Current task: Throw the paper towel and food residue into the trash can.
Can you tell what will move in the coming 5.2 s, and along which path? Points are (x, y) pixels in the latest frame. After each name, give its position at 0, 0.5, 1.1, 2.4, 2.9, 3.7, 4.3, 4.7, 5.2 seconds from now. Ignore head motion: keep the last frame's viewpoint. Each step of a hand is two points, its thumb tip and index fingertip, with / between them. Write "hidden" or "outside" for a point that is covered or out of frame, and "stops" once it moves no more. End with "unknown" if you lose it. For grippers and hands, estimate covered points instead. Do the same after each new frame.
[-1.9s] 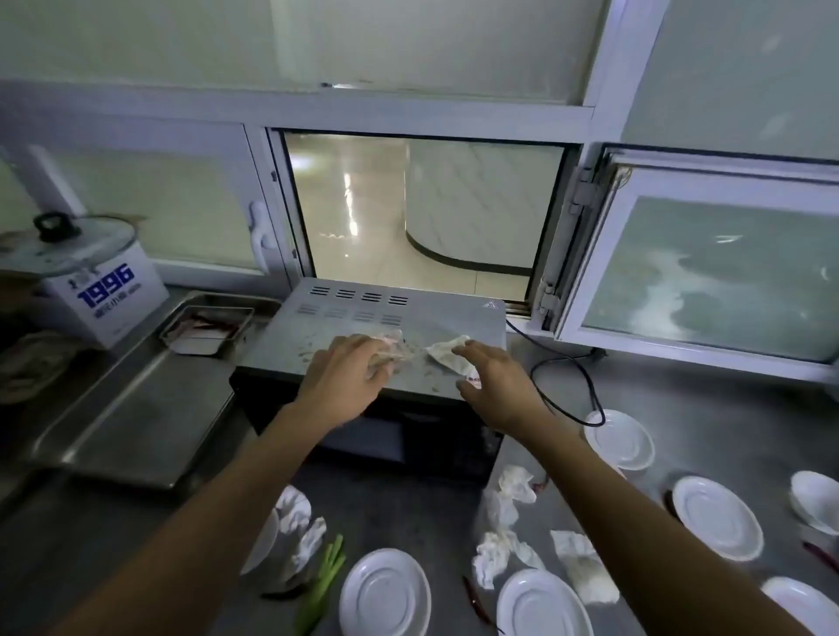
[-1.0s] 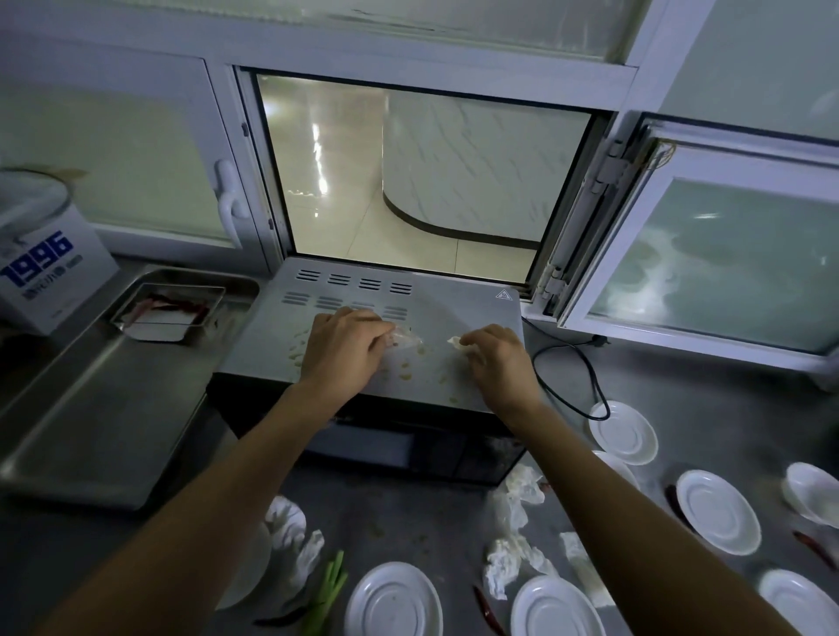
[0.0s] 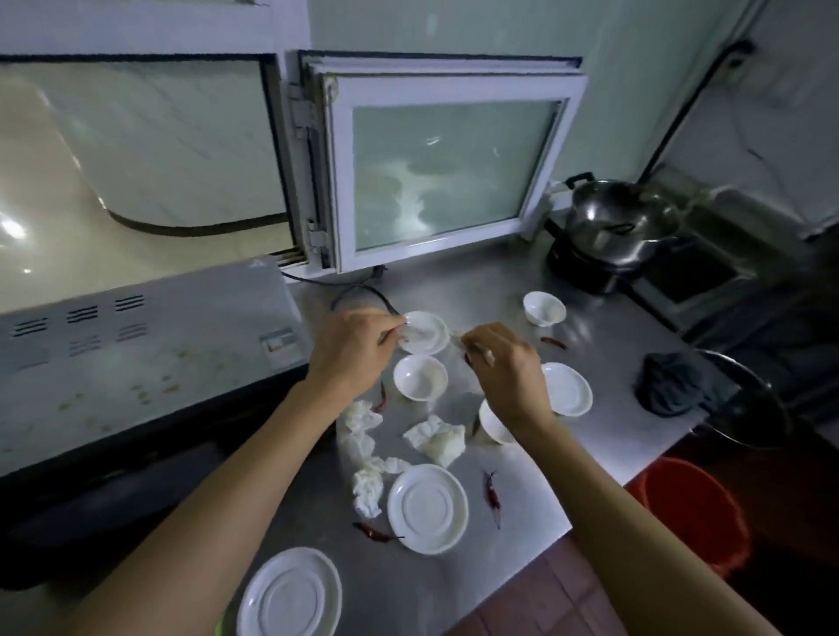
stained crumpled paper towel: (405, 333) (649, 480) (734, 546) (748, 506) (683, 517) (645, 526) stops
white paper towel with red marks: (465, 345) (715, 506) (791, 582) (787, 542) (718, 548) (665, 546) (650, 529) stops
left hand: (396, 331)/(401, 321) (676, 486)/(672, 480) (768, 533)/(770, 530) (807, 481)/(804, 481) (728, 493)/(729, 493) (680, 502)/(681, 501) (698, 492)/(695, 490) (764, 457)/(760, 457) (814, 433)/(805, 428)
right hand: (473, 351)/(466, 347) (759, 531)/(751, 513) outside/(837, 582) outside (767, 532)/(760, 527) (711, 532)/(705, 527) (736, 528)/(728, 519) (800, 493)/(790, 486) outside

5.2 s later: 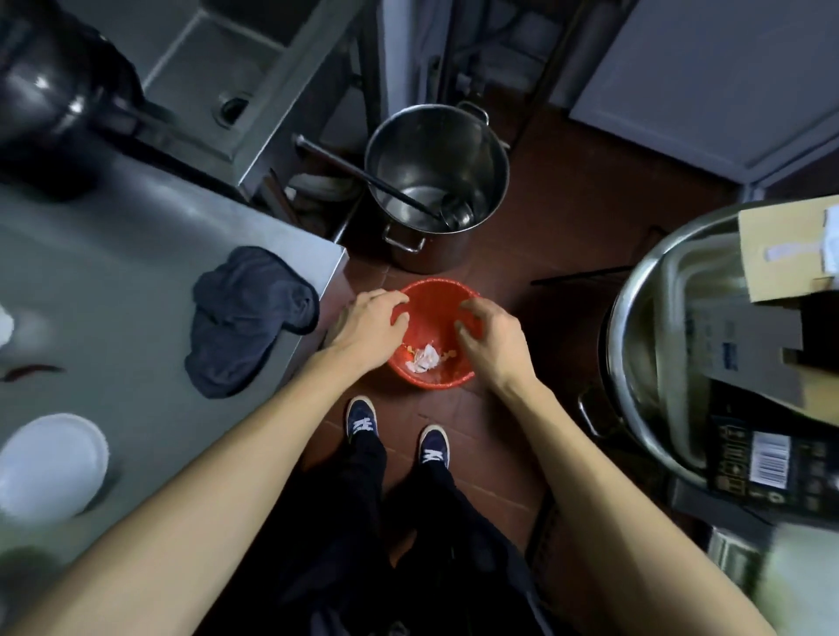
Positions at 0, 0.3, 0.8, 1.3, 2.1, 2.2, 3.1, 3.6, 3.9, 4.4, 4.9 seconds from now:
left hand: (405, 312)/(406, 297) (352, 352)/(346, 328) (121, 547)/(99, 512) outside outside outside outside outside outside outside outside
right hand: (462, 325)/(462, 306) (422, 341)/(410, 324) (199, 461)/(178, 434) outside outside outside outside outside outside outside outside

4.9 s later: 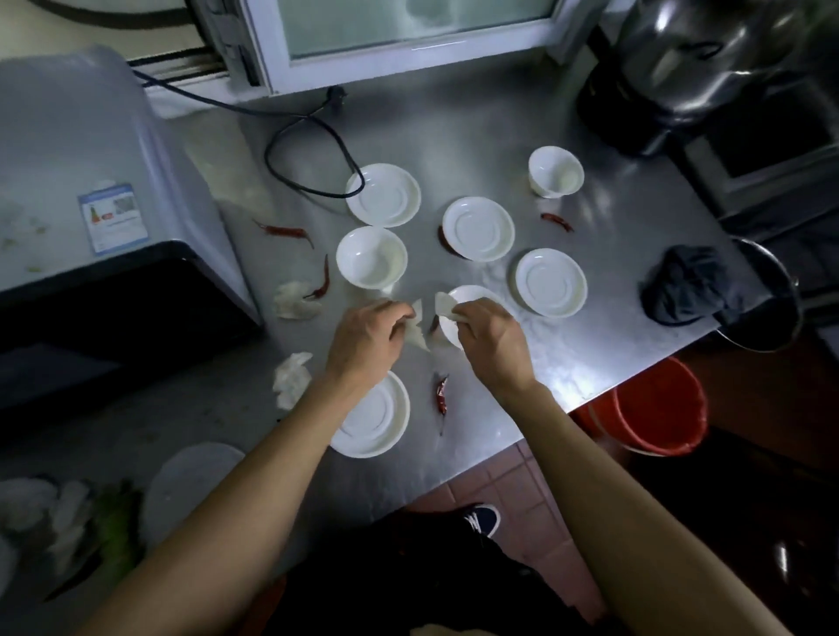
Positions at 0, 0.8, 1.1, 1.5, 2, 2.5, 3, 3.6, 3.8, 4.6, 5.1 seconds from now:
twisted white paper towel: (414, 327) (694, 418) (727, 434) (735, 408) (745, 403) (732, 401) (660, 409) (613, 410) (614, 406) stops
folded white paper towel: (446, 307) (719, 428) (758, 451) (767, 437) (771, 437) (748, 438) (676, 443) (627, 430) (628, 426) (614, 417) (614, 417)
left hand: (398, 324)/(408, 317) (716, 429)/(733, 436) (759, 438)/(772, 446) (765, 398)/(778, 406) (801, 392)/(811, 400) (799, 394)/(807, 398) (713, 395)/(718, 399) (657, 393)/(662, 399) (653, 392)/(658, 396) (716, 389)/(712, 381) (822, 374)/(811, 363)
right hand: (471, 327)/(461, 321) (779, 476)/(770, 456) (827, 494)/(815, 477) (831, 462)/(827, 448) outside (832, 450)/(823, 442) (735, 442)/(729, 437) (672, 428)/(669, 423) (669, 424)/(670, 419) (739, 413)/(738, 408) (834, 413)/(833, 398)

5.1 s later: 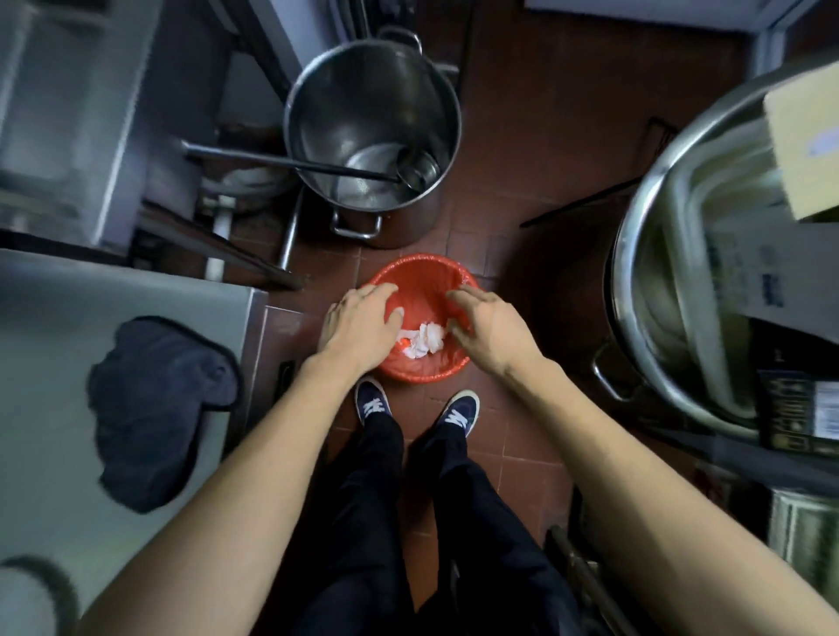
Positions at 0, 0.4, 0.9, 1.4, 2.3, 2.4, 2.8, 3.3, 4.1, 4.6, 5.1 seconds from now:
left hand: (398, 306)/(393, 284) (331, 321)/(320, 283) (122, 510)/(104, 462) outside outside outside outside outside outside outside outside
right hand: (453, 325)/(450, 292) (423, 309)/(407, 271) (220, 457)/(198, 419) outside outside outside outside outside outside outside outside

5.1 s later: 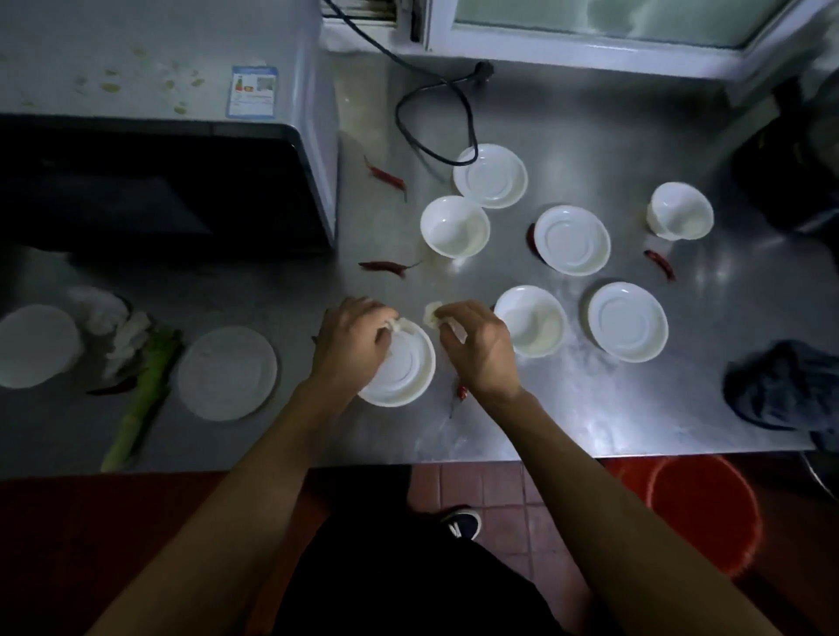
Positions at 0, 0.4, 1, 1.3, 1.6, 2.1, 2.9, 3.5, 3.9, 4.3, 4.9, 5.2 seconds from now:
crumpled white paper towel: (396, 327) (485, 371) (700, 487) (728, 522) (727, 512) (751, 541) (729, 532) (643, 496) (630, 489) stops
balled-up white paper towel: (437, 316) (564, 381) (757, 543) (775, 587) (768, 581) (782, 605) (743, 582) (654, 536) (638, 525) (653, 519) stops
left hand: (381, 327)/(389, 320) (491, 387)/(503, 383) (770, 539)/(776, 532) (810, 568)/(817, 570) (803, 535)/(822, 541) outside outside (725, 510)/(728, 515) (702, 500)/(706, 502) (727, 509)/(725, 505) outside outside
right hand: (448, 326)/(441, 316) (589, 410)/(584, 397) (838, 628)/(836, 609) outside outside outside outside (739, 555)/(733, 553) (709, 546)/(710, 539) (730, 557)/(730, 550) outside outside

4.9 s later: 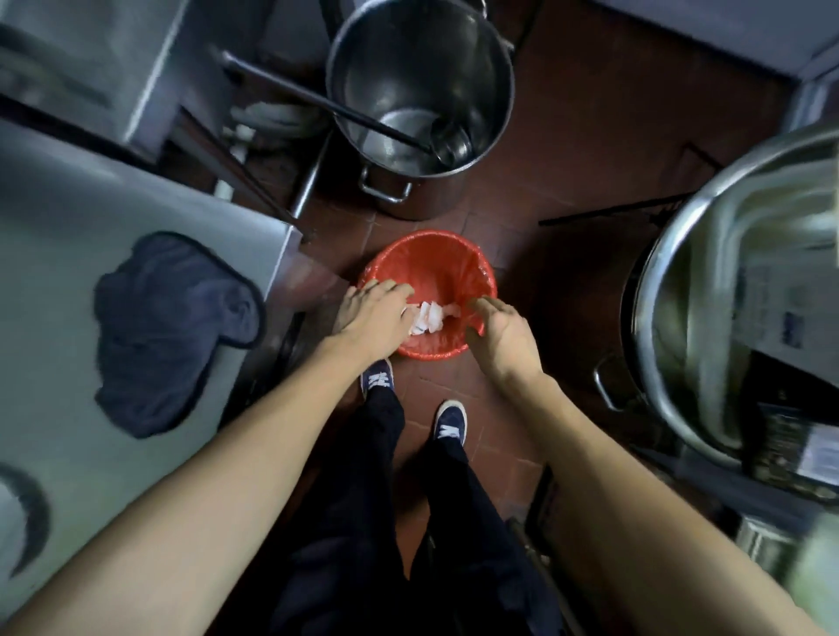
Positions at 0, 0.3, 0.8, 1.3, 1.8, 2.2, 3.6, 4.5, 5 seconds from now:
left hand: (411, 306)/(410, 291) (419, 341)/(405, 310) (253, 500)/(218, 453) outside outside outside outside outside outside
right hand: (470, 331)/(464, 309) (482, 358)/(479, 321) (364, 431)/(344, 394) outside outside outside outside outside outside

